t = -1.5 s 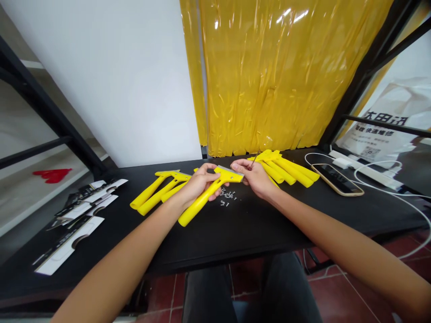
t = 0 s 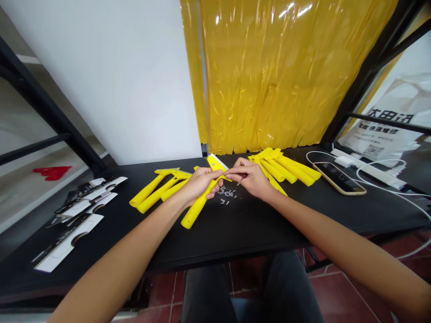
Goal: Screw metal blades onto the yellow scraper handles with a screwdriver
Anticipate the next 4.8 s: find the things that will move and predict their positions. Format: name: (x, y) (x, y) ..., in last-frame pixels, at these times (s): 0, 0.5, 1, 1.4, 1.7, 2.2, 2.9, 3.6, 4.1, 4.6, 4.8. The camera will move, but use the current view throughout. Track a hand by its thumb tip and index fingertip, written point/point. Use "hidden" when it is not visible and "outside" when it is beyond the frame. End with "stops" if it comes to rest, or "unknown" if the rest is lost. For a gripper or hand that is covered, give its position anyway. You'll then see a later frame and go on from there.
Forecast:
yellow scraper with blade: (203, 197) (202, 198) (202, 197) (216, 174) (221, 168) (217, 169) (197, 188) (210, 198) (210, 199) (206, 194) (202, 190)
small screwdriver: (238, 184) (238, 185) (241, 171) (243, 162) (247, 162) (249, 160) hidden hidden hidden (237, 148) (236, 160)
left hand: (226, 172)/(225, 180) (225, 170)/(224, 180) (225, 171)/(224, 181) (222, 176)/(220, 167) (225, 184)/(233, 173) (222, 178)/(225, 177) (216, 168)/(211, 165) (229, 175)/(223, 174) (233, 178)/(226, 176) (225, 172)/(218, 170) (218, 167)/(212, 166)
right hand: (227, 177)/(223, 175) (228, 178)/(223, 177) (226, 178)/(226, 168) (227, 177)/(231, 177) (230, 172)/(235, 174) (232, 168)/(231, 177) (231, 179)/(230, 179) (230, 170)/(229, 169) (229, 173)/(226, 172) (236, 160)/(233, 156) (236, 165)/(230, 161)

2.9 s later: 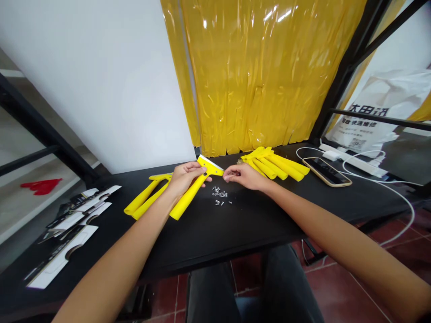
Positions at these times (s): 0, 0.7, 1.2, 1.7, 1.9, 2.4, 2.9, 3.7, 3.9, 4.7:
yellow scraper with blade: (192, 191) (206, 199) (207, 200) (201, 196) (197, 192) (196, 191) (196, 192) (194, 193) stops
small screwdriver: hidden hidden hidden (229, 150) (228, 161) (224, 167) stops
left hand: (209, 170)/(204, 168) (222, 177)/(217, 175) (226, 179)/(220, 178) (218, 173)/(212, 172) (211, 169)/(205, 169) (209, 168)/(204, 168) (210, 170)/(204, 170) (207, 169)/(202, 168) stops
right hand: (225, 180)/(224, 180) (223, 171)/(222, 170) (222, 174)/(220, 174) (228, 162)/(226, 158) (229, 167)/(222, 162) (228, 169)/(224, 169) (229, 166)/(224, 167) (228, 165)/(229, 170) (228, 165)/(229, 165) (228, 165)/(229, 172)

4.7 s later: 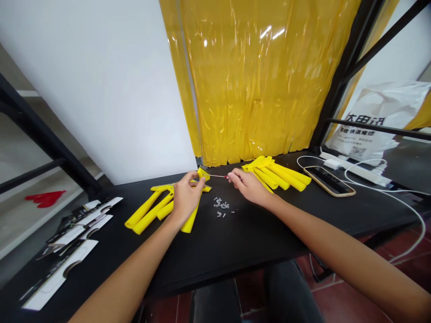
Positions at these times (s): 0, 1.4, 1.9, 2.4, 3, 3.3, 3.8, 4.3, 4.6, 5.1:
yellow scraper with blade: (195, 206) (196, 206) (194, 208) (191, 209) (157, 202) (147, 205) (145, 208) stops
small screwdriver: (225, 177) (226, 174) (226, 177) (224, 178) (278, 152) (277, 160) (258, 164) (230, 168) (242, 163) (239, 175)
yellow scraper handle: (286, 175) (286, 175) (286, 175) (286, 175) (286, 175) (287, 176) (247, 167) (211, 193) (187, 200) (187, 203)
left hand: (206, 179)/(203, 177) (206, 178)/(205, 173) (206, 179)/(205, 173) (203, 179)/(203, 170) (187, 180)/(174, 167) (184, 185)/(167, 171) (192, 175)/(186, 171) (199, 168)/(203, 173) (191, 170)/(196, 176) (199, 172)/(201, 179)
right hand: (229, 175)/(230, 182) (229, 175)/(230, 179) (229, 176)/(231, 185) (226, 176)/(232, 185) (272, 160)/(278, 160) (270, 168)/(278, 167) (251, 155)/(255, 162) (227, 172)/(224, 182) (239, 168)/(245, 175) (246, 180)/(248, 179)

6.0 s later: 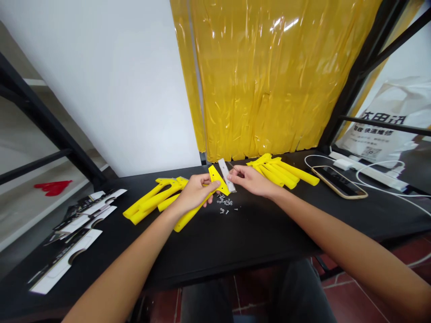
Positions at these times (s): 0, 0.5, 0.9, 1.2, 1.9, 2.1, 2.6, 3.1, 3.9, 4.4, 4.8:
small screwdriver: (233, 168) (227, 173) (227, 171) (226, 172) (227, 172) (227, 175) (227, 177) (229, 187) (247, 171) (245, 168) (244, 165)
metal scraper blade: (227, 176) (228, 176) (225, 181) (224, 182) (223, 181) (224, 182) (223, 184) (211, 178) (212, 178) (214, 180) (215, 181)
left hand: (222, 184)/(222, 185) (222, 184)/(222, 187) (223, 185)/(223, 186) (225, 188)/(223, 189) (224, 187)/(224, 189) (225, 186)/(223, 189) (226, 188)/(222, 192) (213, 181)/(211, 183) (212, 181)/(211, 185) (214, 183)/(212, 188) (215, 183)/(213, 188)
right hand: (227, 178)/(234, 181) (228, 179)/(234, 181) (224, 181)/(224, 174) (222, 182)/(229, 183) (221, 182)/(230, 185) (221, 181)/(229, 183) (221, 184)/(230, 186) (232, 202)/(230, 200) (243, 180)/(251, 177) (259, 188)/(267, 180) (259, 180)/(263, 176)

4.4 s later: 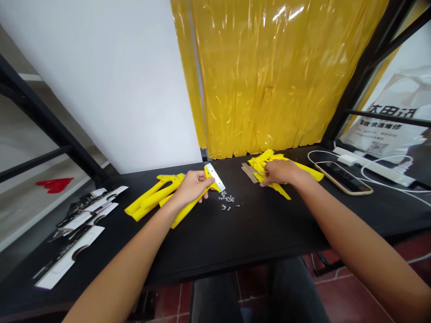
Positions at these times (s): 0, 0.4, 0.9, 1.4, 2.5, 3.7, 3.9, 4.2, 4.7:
small screwdriver: (247, 165) (246, 162) (245, 158) (239, 161) (239, 184) (236, 187) (235, 187) (237, 189) (239, 190)
yellow clamp plate: hidden hidden (247, 175) (238, 165) (227, 170) (233, 164) (230, 172) stops
right hand: (262, 185)/(269, 177) (261, 176)/(265, 173) (244, 172)/(244, 164) (234, 170)/(243, 170) (239, 171)/(234, 172) (235, 168)/(231, 165) (238, 174)/(230, 176) stops

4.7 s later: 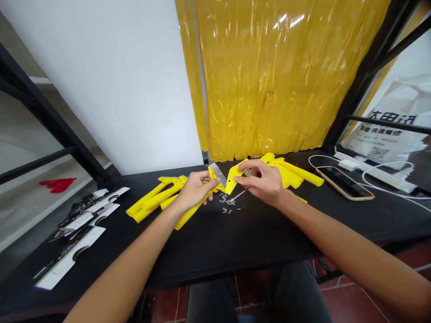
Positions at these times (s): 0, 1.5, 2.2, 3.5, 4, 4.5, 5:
small screwdriver: (240, 194) (244, 185) (237, 164) (227, 171) stops
metal scraper blade: (220, 176) (222, 177) (223, 178) (222, 175) (220, 176) (221, 180) (225, 183)
yellow clamp plate: (234, 176) (234, 169) (233, 179) (233, 182) stops
left hand: (223, 181)/(219, 185) (223, 182)/(220, 184) (224, 181)/(223, 184) (219, 172)/(219, 185) (223, 176)/(220, 187) (223, 178)/(219, 189) (226, 181)/(221, 192)
right hand: (240, 178)/(234, 182) (243, 172)/(236, 174) (230, 175)/(231, 173) (228, 184)/(226, 178) (228, 184)/(225, 180) (228, 185)/(225, 180) (227, 181)/(228, 178)

